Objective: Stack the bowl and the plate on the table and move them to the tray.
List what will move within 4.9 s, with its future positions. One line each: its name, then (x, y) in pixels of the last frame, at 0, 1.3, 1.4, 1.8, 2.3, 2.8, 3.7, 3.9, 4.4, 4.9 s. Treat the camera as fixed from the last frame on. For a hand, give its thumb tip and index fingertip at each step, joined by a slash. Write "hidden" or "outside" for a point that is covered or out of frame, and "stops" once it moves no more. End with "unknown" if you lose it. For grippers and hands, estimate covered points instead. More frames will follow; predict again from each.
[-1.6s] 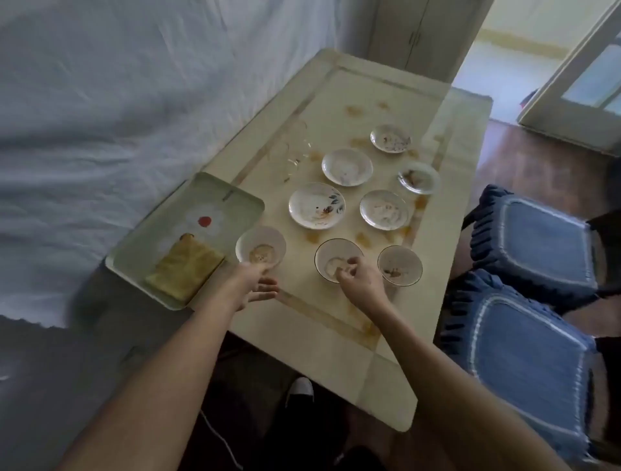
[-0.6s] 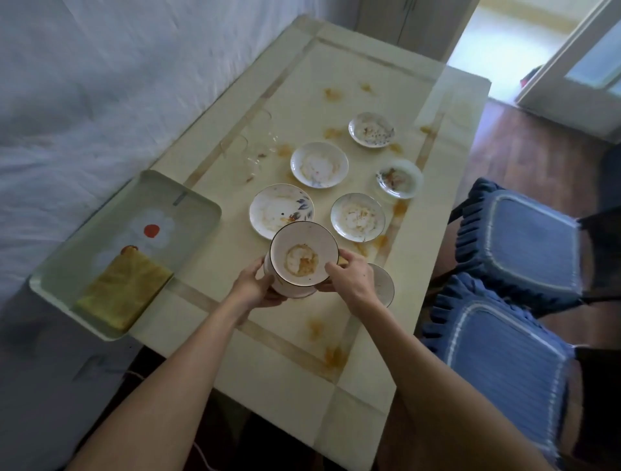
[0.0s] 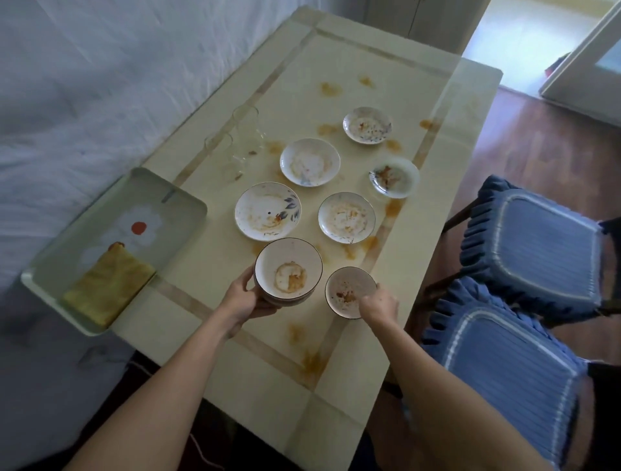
plain white bowl: (285, 281) (145, 254) (142, 250) (101, 247) (60, 257) stops
white bowl with dark rim: (288, 269) (150, 250) (147, 246) (98, 244) (54, 253) stops
smaller dark-rimmed bowl with crumbs: (350, 291) (156, 246) (152, 242) (97, 241) (51, 250) (44, 248) stops
large plate with leaf pattern: (268, 211) (268, 211) (268, 211) (268, 211) (268, 211) (268, 211) (267, 211) (266, 223) (302, 233) (308, 213)
white plate with thin dark rim: (346, 218) (346, 218) (346, 218) (346, 218) (346, 218) (346, 218) (340, 220) (344, 213) (324, 233) (311, 218)
left hand: (267, 284)/(263, 265) (127, 266)/(127, 245) (122, 260)/(127, 239) (75, 246)/(76, 247) (26, 268)/(35, 263) (118, 201)/(120, 198) (249, 233)/(246, 225) (246, 247)/(240, 235) (285, 257)/(282, 248) (298, 243)/(284, 233)
right hand: (367, 299)/(372, 291) (168, 233)/(169, 241) (166, 229)/(168, 239) (118, 228)/(120, 237) (65, 242)/(70, 249) (178, 217)/(189, 211) (366, 220)/(367, 217) (373, 213)/(365, 215) (362, 224)/(354, 226) (340, 198)/(341, 197)

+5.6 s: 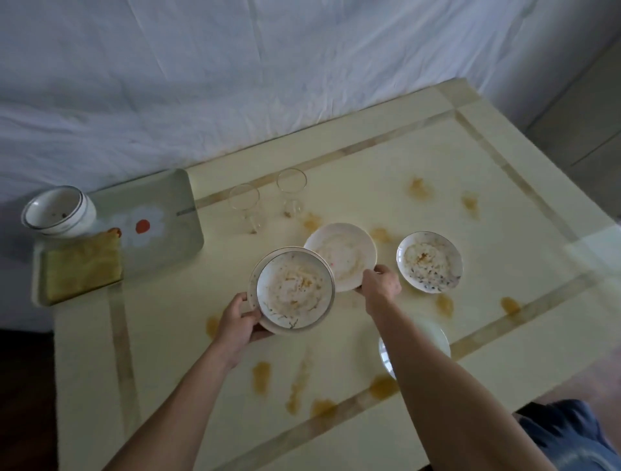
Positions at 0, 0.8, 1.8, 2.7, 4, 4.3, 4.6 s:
large plate with leaf pattern: (288, 291) (319, 322) (316, 337) (368, 283) (240, 284) (156, 301) (134, 276)
white plate with thin dark rim: (295, 288) (328, 318) (321, 333) (370, 282) (243, 281) (160, 298) (137, 274)
white plate with pale blue motif: (341, 255) (335, 320) (325, 330) (373, 280) (244, 279) (160, 296) (137, 272)
small pale green plate: (415, 349) (415, 349) (421, 313) (374, 278) (249, 276) (169, 293) (145, 270)
small speckled plate: (429, 261) (429, 261) (429, 261) (430, 261) (254, 273) (179, 290) (152, 269)
left hand: (260, 310)/(260, 300) (290, 340)/(288, 326) (291, 365)/(285, 345) (348, 306)/(341, 293) (223, 319)/(209, 309) (133, 336)/(124, 326) (102, 302)/(102, 294)
right hand: (371, 282)/(362, 273) (383, 340)/(376, 336) (441, 364)/(443, 344) (446, 280)/(442, 282) (289, 276)/(285, 281) (191, 295)/(201, 281) (161, 279)/(158, 263)

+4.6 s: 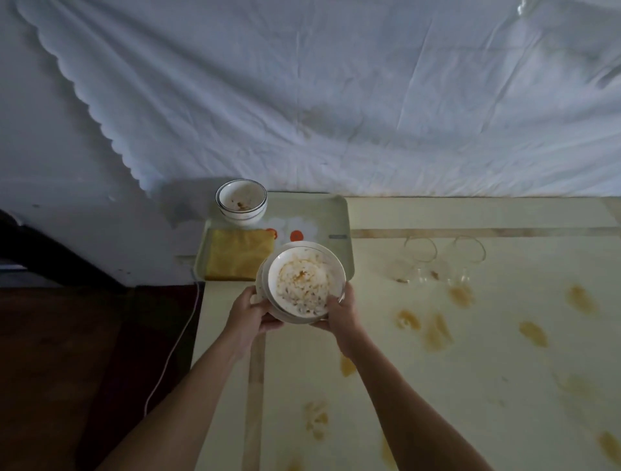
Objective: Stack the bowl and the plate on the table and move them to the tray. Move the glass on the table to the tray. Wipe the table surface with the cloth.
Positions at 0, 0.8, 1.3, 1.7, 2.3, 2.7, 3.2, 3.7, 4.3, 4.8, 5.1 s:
large plate with leaf pattern: (298, 284) (306, 242) (306, 223) stops
white plate with thin dark rim: (301, 283) (307, 241) (306, 222) (306, 217) stops
white plate with pale blue motif: (303, 281) (307, 240) (307, 220) (307, 215) stops
small speckled plate: (306, 281) (307, 239) (307, 220) (308, 214) stops
clear drinking glass: (419, 260) (419, 260) (419, 260) (419, 260) (387, 232) (311, 252) (302, 246) stops
clear drinking glass: (465, 260) (465, 260) (465, 260) (465, 260) (431, 236) (344, 249) (329, 243) stops
folded yellow cloth: (238, 253) (238, 253) (238, 253) (238, 253) (238, 253) (238, 253) (238, 253) (238, 253) (241, 252) (241, 259) (238, 278)
left hand: (274, 299)/(273, 290) (285, 243)/(278, 247) (293, 238)/(288, 228) (421, 259)/(409, 221) (402, 239)/(388, 207) (319, 252)/(303, 223) (314, 251)/(305, 218) (315, 257)/(301, 213) (209, 279)/(223, 262) (201, 273)/(212, 275) (204, 277)/(215, 273)
right hand: (330, 298)/(330, 281) (329, 252)/(335, 244) (334, 230)/(341, 233) (468, 241)/(464, 223) (426, 239)/(438, 211) (338, 251)/(346, 219) (326, 245)/(331, 216) (317, 250)/(332, 217) (254, 285)/(248, 268) (261, 272)/(253, 274) (267, 278)/(263, 281)

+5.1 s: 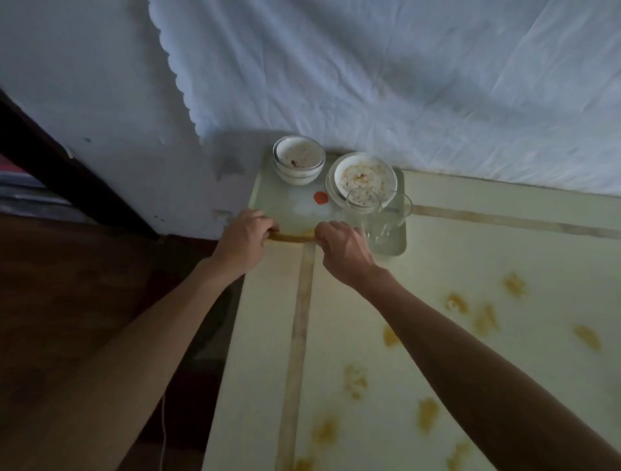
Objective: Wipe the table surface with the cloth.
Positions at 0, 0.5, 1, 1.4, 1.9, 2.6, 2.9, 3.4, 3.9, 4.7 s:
folded yellow cloth: (292, 236) (300, 324) (305, 283) (304, 270) (284, 348) outside outside (356, 383) (384, 346) (431, 449)
left hand: (263, 230)/(273, 227) (251, 388)/(259, 347) (256, 356)/(260, 282) (254, 353)/(258, 281) (197, 399)/(214, 349) outside/(234, 426) outside/(268, 431) (293, 430)/(316, 349) (338, 375)/(355, 303) outside/(399, 402)
right hand: (327, 239)/(323, 241) (296, 358)/(287, 334) (278, 290)/(291, 264) (278, 276)/(290, 252) (249, 365)/(263, 330) outside outside/(300, 463) (329, 388)/(346, 357) (364, 347)/(375, 319) (407, 450)/(426, 418)

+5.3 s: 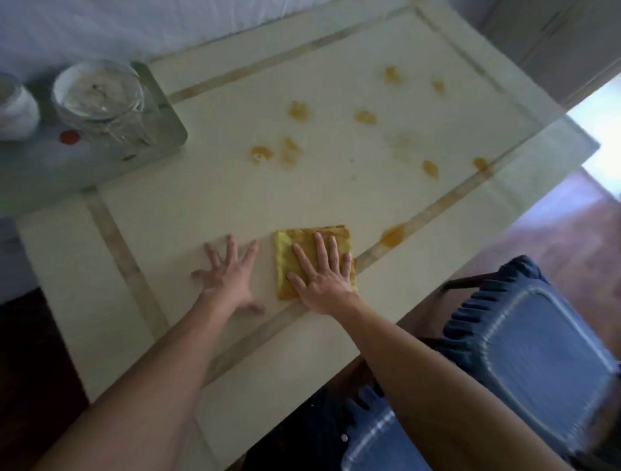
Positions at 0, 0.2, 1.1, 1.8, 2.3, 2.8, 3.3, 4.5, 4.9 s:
folded yellow cloth: (314, 262) (345, 282) (348, 269) (312, 295) (284, 174) (280, 164) (296, 119) (338, 175) (376, 216)
left hand: (265, 314)/(254, 242) (281, 308)/(285, 239) (283, 260)/(288, 213) (263, 268)/(261, 226) (248, 208)/(228, 152) (247, 207)/(226, 151) (280, 169)/(255, 118) (299, 213)/(293, 162) (336, 237)/(326, 184)
right hand: (288, 272)/(296, 244) (319, 288)/(329, 260) (325, 287)/(324, 257) (296, 319)/(286, 287) (259, 182)/(264, 160) (258, 173)/(259, 152) (273, 123)/(282, 107) (316, 181)/(322, 160) (347, 219)/(363, 198)

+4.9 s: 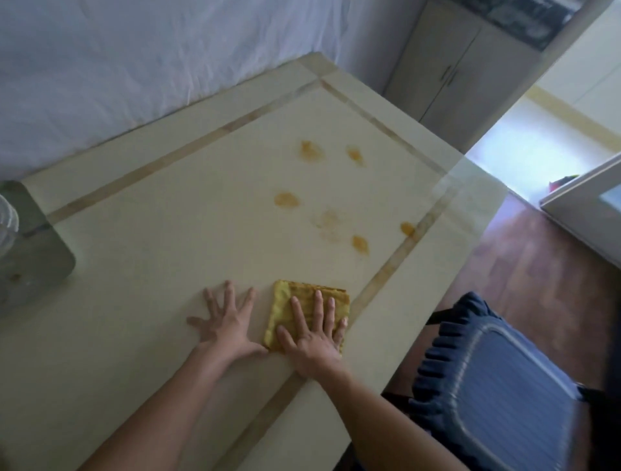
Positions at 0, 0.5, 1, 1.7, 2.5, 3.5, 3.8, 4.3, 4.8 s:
folded yellow cloth: (309, 318) (336, 251) (320, 209) (287, 197) (319, 192) (304, 139) (342, 148) (369, 161) (412, 236)
left hand: (268, 353)/(251, 287) (292, 285)/(275, 236) (278, 251)/(254, 203) (273, 242)/(241, 194) (286, 222)/(264, 183) (304, 192)/(277, 153) (331, 194)/(311, 155) (342, 201)/(332, 167) (379, 266)/(375, 231)
right hand: (277, 329)/(293, 297) (308, 253)/(325, 236) (297, 216)/(304, 197) (272, 207)/(269, 188) (301, 199)/(303, 182) (292, 146)/(289, 133) (331, 154)/(327, 140) (356, 167)/(355, 152) (397, 246)/(396, 224)

